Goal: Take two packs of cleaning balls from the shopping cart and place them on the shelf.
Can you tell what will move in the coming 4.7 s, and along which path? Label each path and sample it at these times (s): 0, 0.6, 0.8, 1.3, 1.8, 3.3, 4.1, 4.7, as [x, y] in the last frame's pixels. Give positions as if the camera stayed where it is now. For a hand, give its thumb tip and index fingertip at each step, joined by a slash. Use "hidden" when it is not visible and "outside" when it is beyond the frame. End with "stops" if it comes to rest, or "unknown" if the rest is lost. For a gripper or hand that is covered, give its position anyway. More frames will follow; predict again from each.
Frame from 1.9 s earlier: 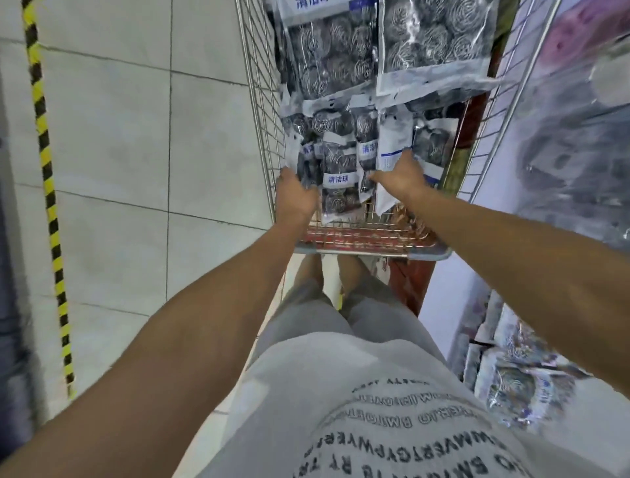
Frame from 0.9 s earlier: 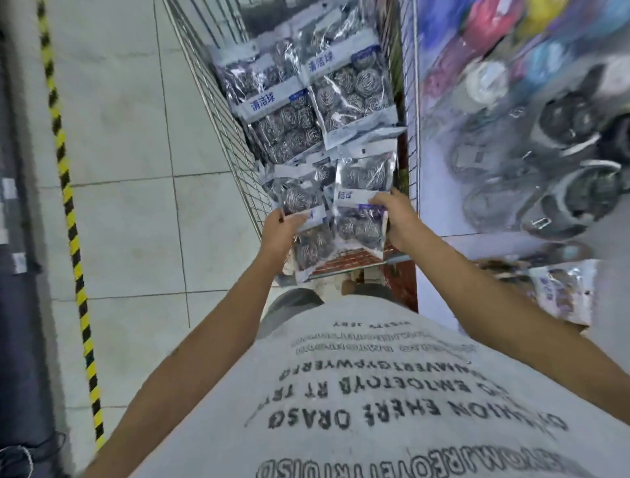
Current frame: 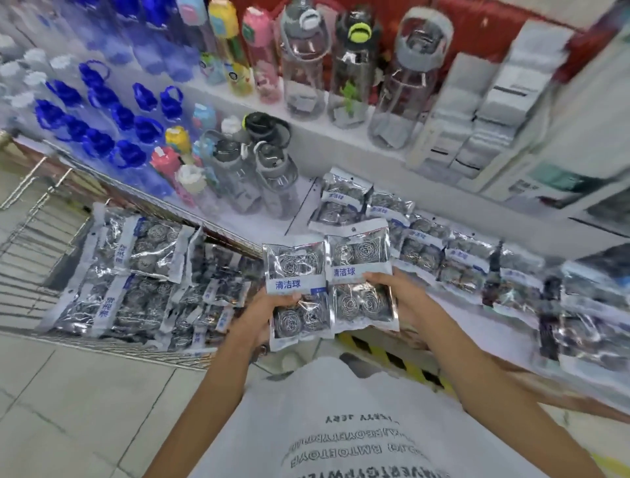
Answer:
small pack of steel scourers: [298, 291] [433, 316] [442, 303] [468, 262] [473, 254] stops
small pack of steel scourers: [360, 276] [516, 341] [527, 332] [542, 284] [528, 274] stops
left hand: [304, 301]/[298, 297] [447, 334]/[429, 318] [452, 318]/[440, 306] [477, 273]/[461, 265] [486, 263]/[454, 245] [372, 355]/[350, 351] [229, 359]/[211, 364] [212, 325]/[208, 331]
right hand: [361, 274]/[364, 269] [522, 348]/[515, 340] [530, 338]/[527, 333] [546, 290]/[543, 293] [530, 276]/[539, 283] [425, 305]/[408, 280] [268, 312]/[265, 302] [203, 285]/[212, 275]

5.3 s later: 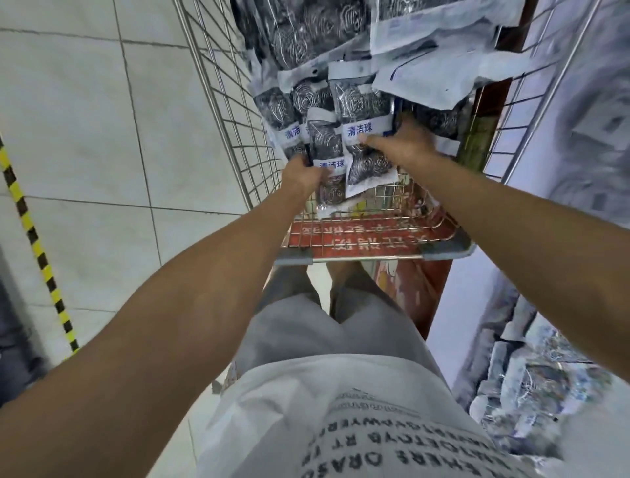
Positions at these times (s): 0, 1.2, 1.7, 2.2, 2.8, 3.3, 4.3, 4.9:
small pack of steel scourers: [328, 163] [301, 222] [416, 403] outside [584, 477] [583, 426] [574, 414] [574, 414]
small pack of steel scourers: [364, 128] [396, 322] outside outside outside [536, 446] [535, 440] [535, 440]
left hand: [334, 175]/[315, 165] [284, 212]/[291, 190] [417, 409]/[428, 360] outside outside/[570, 446] [580, 447]/[594, 394] [545, 471]/[552, 426] [309, 444]/[299, 404]
right hand: [356, 132]/[387, 121] [398, 320]/[406, 279] outside/[477, 452] outside outside/[518, 475] [537, 453]/[524, 444] outside outside/[439, 453]

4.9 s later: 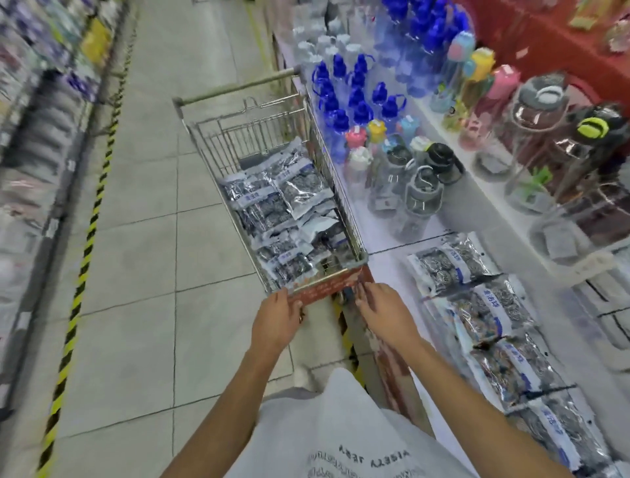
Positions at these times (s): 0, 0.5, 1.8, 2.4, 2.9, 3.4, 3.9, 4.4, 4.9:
small pack of steel scourers: [292, 261] [292, 261] [286, 250] [287, 247] [268, 225] [296, 242] [384, 302] [432, 303] [461, 266]
small pack of steel scourers: [317, 225] [317, 225] [315, 230] [319, 229] [306, 223] [340, 266] [433, 364] [492, 389] [519, 371]
left hand: [297, 302]/[289, 293] [274, 273]/[262, 269] [288, 256]/[281, 261] [282, 246]/[280, 249] [268, 207]/[269, 225] [299, 235]/[296, 241] [395, 299]/[391, 293] [438, 304]/[432, 297] [467, 267]/[451, 260]
right hand: [361, 301]/[363, 290] [322, 264]/[328, 256] [310, 247]/[309, 226] [318, 227]/[324, 225] [312, 225]/[311, 219] [336, 266]/[340, 260] [433, 370]/[436, 363] [508, 388]/[511, 400] [532, 364]/[538, 375]

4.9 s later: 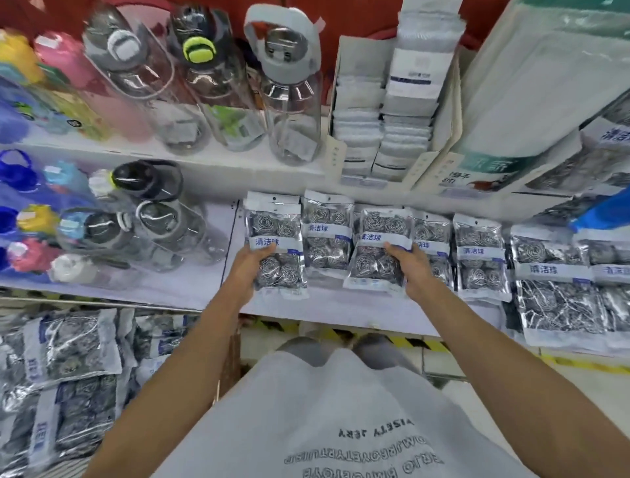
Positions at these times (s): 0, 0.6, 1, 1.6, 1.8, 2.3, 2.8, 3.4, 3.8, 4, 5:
small pack of steel scourers: [276, 244] [277, 229] stops
small pack of steel scourers: hidden hidden hidden hidden hidden [155, 421] [155, 421] [151, 414] [158, 412] [158, 410] [98, 456]
small pack of steel scourers: hidden hidden hidden hidden hidden [166, 332] [166, 332] [160, 331] [166, 336] [167, 334] [122, 370]
left hand: [279, 244]/[264, 246] [275, 225]/[261, 217] [274, 224]/[255, 219] [232, 283]/[215, 278] [215, 335]/[209, 337] [183, 471]/[168, 470] [141, 458]/[142, 460] [173, 412]/[176, 418] [176, 415]/[173, 426] [173, 405]/[174, 416] [103, 448]/[109, 443]
right hand: [382, 245]/[390, 243] [380, 232]/[395, 231] [380, 234]/[397, 231] [326, 261]/[323, 249] [293, 292]/[285, 272] [233, 376]/[231, 361] [162, 376]/[169, 360] [163, 341]/[165, 322] [171, 343]/[170, 332] [171, 340]/[170, 332] [123, 359]/[125, 351]

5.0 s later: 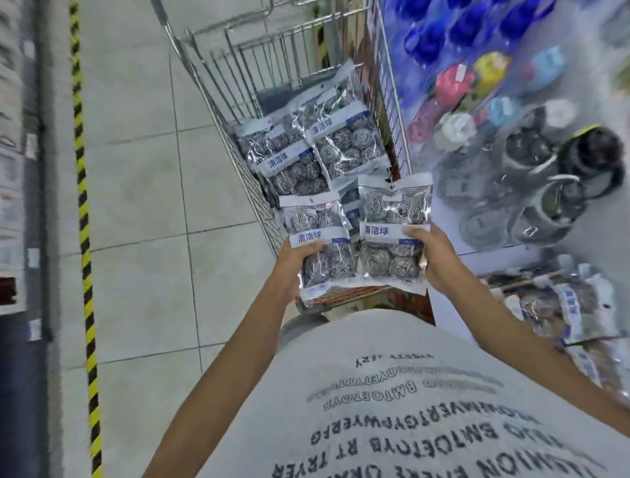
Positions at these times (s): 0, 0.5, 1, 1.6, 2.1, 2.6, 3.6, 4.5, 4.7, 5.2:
small pack of steel scourers: [319, 243] [360, 284] [466, 437] outside outside outside outside stops
small pack of steel scourers: [394, 234] [466, 350] outside outside outside outside outside stops
left hand: [328, 246]/[319, 240] [359, 298]/[358, 271] [467, 461]/[461, 426] outside outside outside/[626, 475] outside [330, 451]/[310, 423] [318, 392]/[301, 368] [294, 250]/[275, 239]
right hand: [402, 229]/[405, 225] [470, 358]/[478, 350] outside outside outside outside outside [428, 453]/[432, 414] [410, 395]/[412, 366] [370, 232]/[380, 217]

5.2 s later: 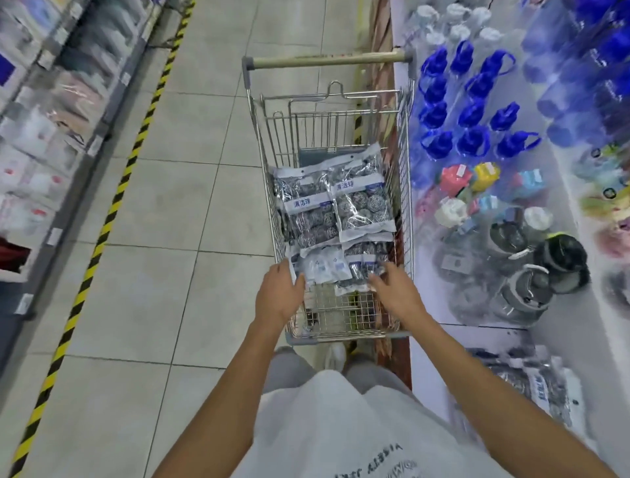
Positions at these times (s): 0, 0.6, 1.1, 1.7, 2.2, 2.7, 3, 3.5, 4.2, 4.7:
large pack of steel scourers: [307, 209] [306, 208] [306, 215] [302, 212] [289, 228] [321, 286] [355, 354] outside outside outside
large pack of steel scourers: [360, 197] [359, 192] [360, 204] [359, 203] [356, 240] [377, 348] [401, 458] outside outside outside
left hand: [301, 273]/[286, 260] [308, 220]/[294, 216] [311, 214]/[296, 213] [300, 204]/[298, 206] [293, 237]/[293, 227] [307, 309]/[315, 291] [345, 403]/[354, 360] outside outside outside
right hand: [369, 274]/[379, 266] [365, 194]/[379, 194] [360, 200]/[375, 197] [363, 195]/[368, 195] [360, 231]/[370, 230] [372, 367]/[390, 361] outside outside outside outside

